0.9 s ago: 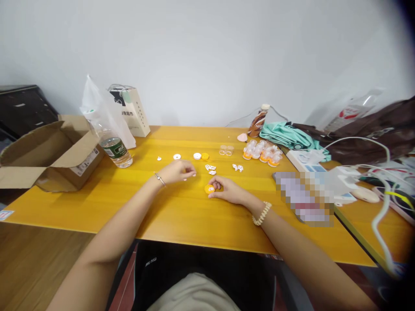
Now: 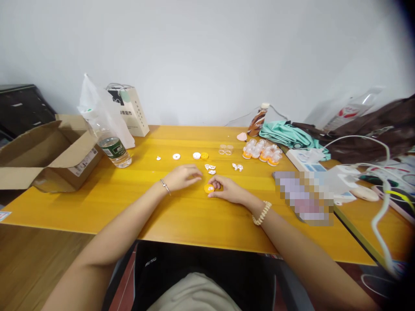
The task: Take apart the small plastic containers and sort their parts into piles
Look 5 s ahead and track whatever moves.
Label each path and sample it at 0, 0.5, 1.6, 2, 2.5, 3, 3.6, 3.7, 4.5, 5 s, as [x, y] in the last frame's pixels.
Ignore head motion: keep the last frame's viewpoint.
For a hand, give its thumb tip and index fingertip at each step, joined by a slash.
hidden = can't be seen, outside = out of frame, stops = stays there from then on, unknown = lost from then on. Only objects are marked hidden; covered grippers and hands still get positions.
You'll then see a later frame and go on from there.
tiny white gear: [211, 188] [211, 189] [191, 180] [184, 177] hidden hidden hidden hidden hidden hidden
left hand: [200, 179]/[202, 178] [212, 189]/[212, 190] [210, 182]/[208, 183] [184, 175]/[183, 178] [201, 181]/[201, 180] [211, 188]/[209, 186] stops

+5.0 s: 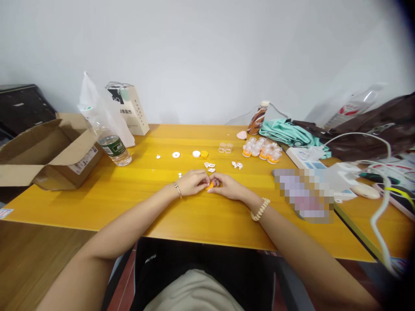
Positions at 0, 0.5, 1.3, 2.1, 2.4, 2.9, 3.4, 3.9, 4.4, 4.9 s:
yellow-orange plastic disc: [211, 185] [211, 185] [209, 185] [209, 185] [209, 185] [209, 183] [211, 177] [169, 155] stops
left hand: [209, 185]/[208, 185] [209, 185]/[209, 185] [208, 181]/[208, 181] [157, 167]/[157, 168] [153, 168]/[152, 169] [168, 164]/[161, 166] [205, 180]/[208, 181] [167, 155]/[169, 158] [175, 155]/[178, 155] [209, 186]/[212, 188]
right hand: [208, 191]/[209, 185] [208, 191]/[209, 185] [208, 191]/[210, 185] [208, 191]/[209, 184] [209, 191]/[209, 184] [209, 189]/[210, 181] [210, 184]/[209, 174] [217, 169]/[216, 169] stops

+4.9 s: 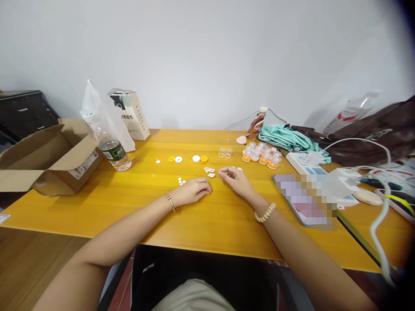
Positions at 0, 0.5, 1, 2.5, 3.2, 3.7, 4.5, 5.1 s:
small white round gear: [209, 191] [158, 161] stops
round orange container base: hidden hidden hidden [242, 188] [209, 198] stops
left hand: [209, 191]/[211, 193] [154, 160]/[156, 160] [158, 160]/[158, 158] [216, 219]/[224, 195] [216, 206]/[216, 189] [213, 199]/[208, 194] [211, 200]/[206, 197] [211, 202]/[206, 196]
right hand: [219, 173]/[218, 174] [233, 163]/[232, 165] [255, 160]/[264, 146] [234, 175]/[241, 180] [212, 184]/[212, 186] [206, 194]/[219, 196] [209, 195]/[209, 191] [207, 198]/[205, 183]

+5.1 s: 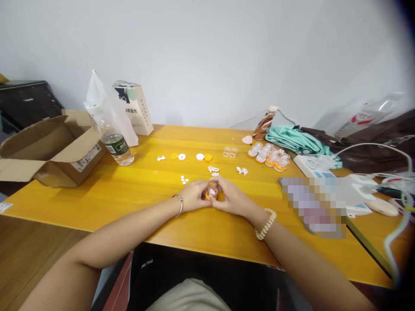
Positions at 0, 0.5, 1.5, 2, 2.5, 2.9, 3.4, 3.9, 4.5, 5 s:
clear plastic dome lid: [213, 187] [212, 189] [214, 191] [214, 189] [213, 188] [210, 175] [220, 148] stops
left hand: [214, 202]/[209, 195] [213, 201]/[209, 195] [212, 202]/[224, 185] [213, 197]/[221, 178] [215, 200]/[219, 180] [210, 181]/[214, 169] [219, 151]/[221, 146] [214, 148]/[216, 142] [215, 193]/[218, 192] [215, 189]/[215, 189]
right hand: [211, 198]/[209, 182] [211, 199]/[209, 187] [212, 201]/[211, 193] [212, 200]/[211, 194] stops

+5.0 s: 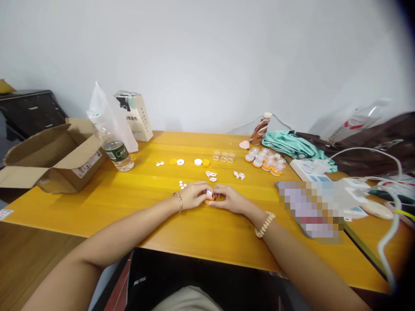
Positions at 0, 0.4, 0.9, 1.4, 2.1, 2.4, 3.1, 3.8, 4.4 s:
small white toy figure: [209, 194] [203, 179] [208, 187] [213, 187] [212, 184] [214, 183] [214, 185] [211, 184] [213, 190]
left hand: [212, 193]/[213, 194] [207, 181]/[208, 178] [211, 191]/[208, 188] [214, 190]/[215, 185] [213, 187]/[212, 183] [213, 187]/[215, 183] [213, 189]/[216, 184] [210, 190]/[214, 183] [211, 195]/[214, 190]
right hand: [209, 203]/[210, 201] [211, 208]/[204, 197] [209, 195]/[209, 196] [213, 193]/[212, 196] [215, 190]/[212, 194] [215, 188]/[212, 193] [214, 188]/[210, 191] [216, 185]/[213, 182] [215, 191]/[213, 189]

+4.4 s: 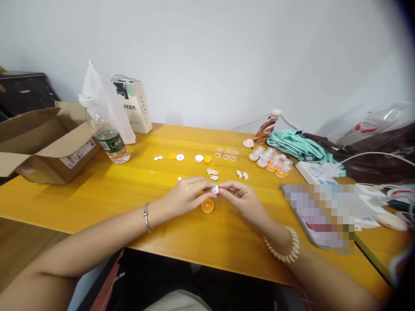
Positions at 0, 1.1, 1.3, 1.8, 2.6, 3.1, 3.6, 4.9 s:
small white toy figure: [215, 189] [216, 196] [216, 190] [211, 183] [207, 177] [201, 169] [203, 172] [210, 183]
left hand: [213, 195]/[217, 189] [213, 200]/[218, 196] [212, 193]/[217, 189] [208, 187]/[210, 185] [207, 182]/[207, 178] [202, 174]/[202, 170] [204, 177]/[203, 172] [210, 188]/[210, 182]
right hand: [218, 191]/[215, 188] [216, 195]/[217, 195] [215, 188]/[216, 189] [212, 184]/[212, 184] [211, 187]/[209, 186] [218, 178]/[216, 177] [216, 181]/[214, 177] [210, 188]/[211, 189]

